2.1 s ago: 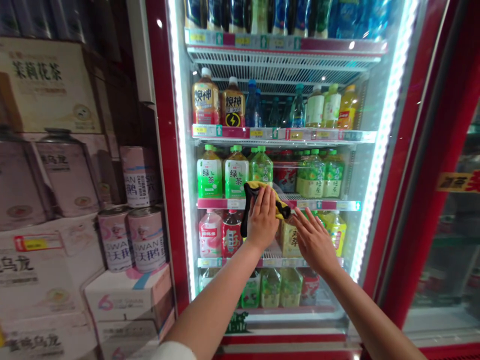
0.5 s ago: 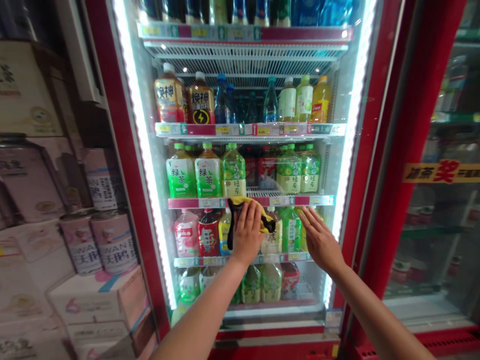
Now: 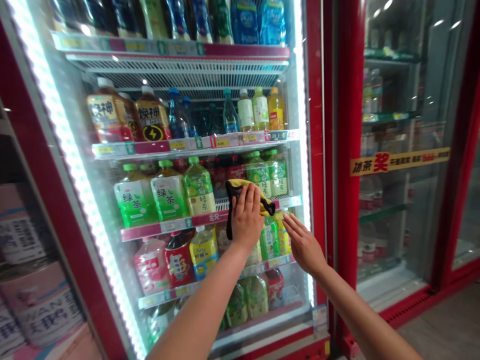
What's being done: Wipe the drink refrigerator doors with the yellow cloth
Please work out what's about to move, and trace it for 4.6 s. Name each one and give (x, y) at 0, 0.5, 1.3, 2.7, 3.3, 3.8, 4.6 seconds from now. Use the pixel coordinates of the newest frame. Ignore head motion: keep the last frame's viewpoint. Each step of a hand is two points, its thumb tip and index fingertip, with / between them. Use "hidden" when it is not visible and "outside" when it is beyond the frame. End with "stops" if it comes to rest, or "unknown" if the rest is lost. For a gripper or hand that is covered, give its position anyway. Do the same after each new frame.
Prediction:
yellow and black cloth: (247, 202) (250, 192) (266, 233) (306, 228) (306, 230) (291, 237) (255, 264)
left hand: (260, 215)/(258, 190) (264, 206)/(263, 181) (278, 246)/(293, 229) (315, 242)/(328, 230) (314, 245)/(327, 231) (298, 253)/(312, 236) (263, 272)/(278, 255)
right hand: (292, 235)/(279, 220) (301, 233)/(287, 219) (315, 232)/(301, 214) (337, 263)/(325, 238) (344, 259)/(330, 233) (332, 255)/(323, 230) (307, 270)/(302, 244)

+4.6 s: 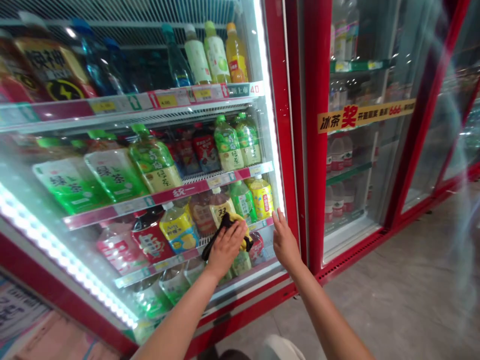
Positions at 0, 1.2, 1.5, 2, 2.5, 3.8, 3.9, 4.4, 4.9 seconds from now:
yellow and black cloth: (228, 236) (192, 239) (178, 261) (173, 272) (140, 277) (98, 303) (109, 319) (86, 317) (73, 319)
left hand: (237, 242)/(249, 225) (200, 252)/(209, 232) (194, 268)/(188, 245) (187, 280)/(184, 255) (159, 283)/(149, 262) (115, 310)/(93, 292) (118, 325)/(109, 302) (111, 313)/(75, 303) (96, 319)/(58, 308)
right hand: (277, 233)/(272, 211) (249, 240)/(239, 220) (235, 253)/(218, 235) (217, 265)/(196, 252) (201, 276)/(178, 264) (158, 299)/(141, 284) (154, 301)/(138, 286) (146, 299)/(129, 287) (144, 292)/(126, 281)

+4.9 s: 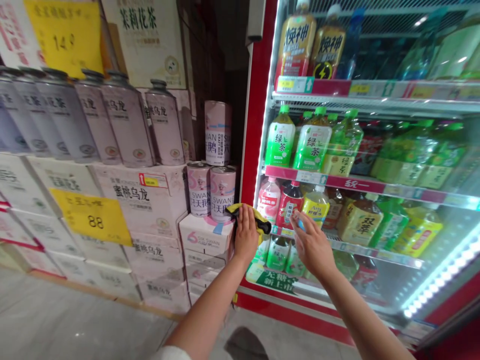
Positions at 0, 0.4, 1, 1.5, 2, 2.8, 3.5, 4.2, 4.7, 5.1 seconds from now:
yellow and black cloth: (247, 220) (250, 203) (253, 230) (250, 240) (247, 255) (273, 247) (286, 248) (304, 249) (307, 239) (295, 250)
left hand: (250, 228)/(251, 208) (259, 214)/(252, 192) (254, 241)/(256, 219) (255, 247)/(252, 231) (244, 265)/(249, 245) (272, 258)/(280, 242) (290, 257)/(294, 240) (305, 253)/(314, 236) (308, 248)/(318, 229) (296, 256)/(301, 239)
right hand: (298, 234)/(288, 218) (298, 237)/(287, 219) (311, 255)/(303, 237) (315, 248)/(308, 235) (317, 267)/(313, 255) (323, 267)/(316, 254) (339, 270)/(329, 255) (352, 269)/(345, 253) (356, 269)/(350, 252) (353, 269)/(344, 254)

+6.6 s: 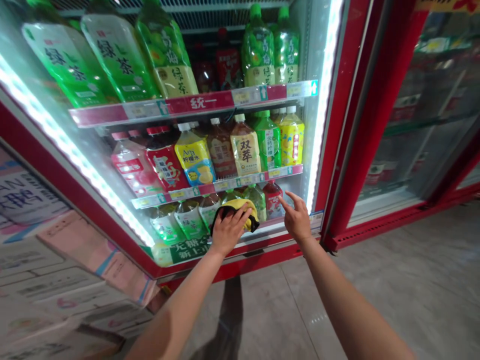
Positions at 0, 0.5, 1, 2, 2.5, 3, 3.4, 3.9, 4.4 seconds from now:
yellow and black cloth: (235, 217) (250, 222) (261, 216) (296, 183) (301, 177) (308, 186) (315, 176) (306, 199) (299, 170)
left hand: (243, 227)/(254, 209) (257, 227)/(271, 214) (268, 220)/(283, 208) (303, 191)/(317, 175) (307, 185)/(320, 168) (315, 194)/(330, 184) (322, 183)/(336, 169) (309, 206)/(327, 195) (305, 183)/(321, 162)
right hand: (290, 210)/(277, 197) (298, 209)/(286, 196) (303, 208)/(293, 195) (323, 205)/(319, 186) (326, 206)/(326, 185) (333, 205)/(334, 187) (336, 213)/(334, 193) (335, 217)/(332, 199) (333, 212)/(332, 194)

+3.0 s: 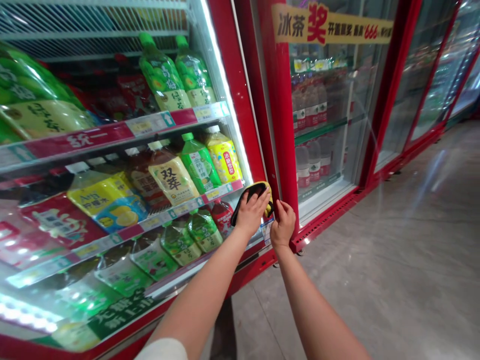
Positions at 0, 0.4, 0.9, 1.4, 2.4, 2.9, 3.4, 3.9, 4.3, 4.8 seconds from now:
yellow and black cloth: (253, 203) (257, 192) (256, 216) (236, 192) (193, 242) (176, 269) (143, 304) (95, 334) (98, 350) (109, 342)
left hand: (261, 211)/(272, 197) (264, 198)/(273, 182) (260, 223)/(273, 208) (246, 203)/(254, 180) (204, 250)/(202, 228) (184, 278)/(185, 255) (151, 308)/(154, 281) (116, 325)/(74, 323) (90, 339)/(61, 356) unknown
right hand: (279, 218)/(276, 200) (284, 224)/(278, 204) (285, 228)/(279, 210) (281, 224)/(277, 206) (250, 228)/(238, 214) (218, 239)/(201, 232) (195, 256)/(178, 252) (174, 267)/(145, 268) (160, 282)/(130, 287) (156, 282)/(117, 293)

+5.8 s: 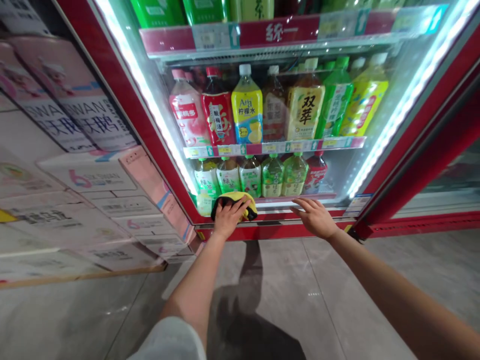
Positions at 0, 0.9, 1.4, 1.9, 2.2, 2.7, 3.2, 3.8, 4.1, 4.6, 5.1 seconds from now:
yellow and black cloth: (234, 207) (271, 207) (270, 206) (247, 212) (286, 206) (299, 206) (316, 202) (318, 201) (337, 194) (342, 199) (306, 196)
left hand: (240, 212)/(252, 200) (272, 213)/(287, 205) (270, 213)/(287, 205) (251, 217)/(266, 208) (286, 212)/(301, 208) (298, 211)/(317, 205) (315, 209)/(335, 203) (321, 207)/(340, 202) (340, 204)/(357, 197) (343, 206)/(362, 201) (306, 203)/(324, 195)
right hand: (301, 212)/(289, 208) (314, 200)/(301, 193) (318, 198)/(306, 185) (328, 200)/(315, 190) (340, 199)/(327, 189) (355, 207)/(343, 196) (362, 214)/(351, 201) (361, 217)/(349, 205) (366, 220)/(355, 209) (376, 217)/(366, 205) (370, 210)/(359, 197)

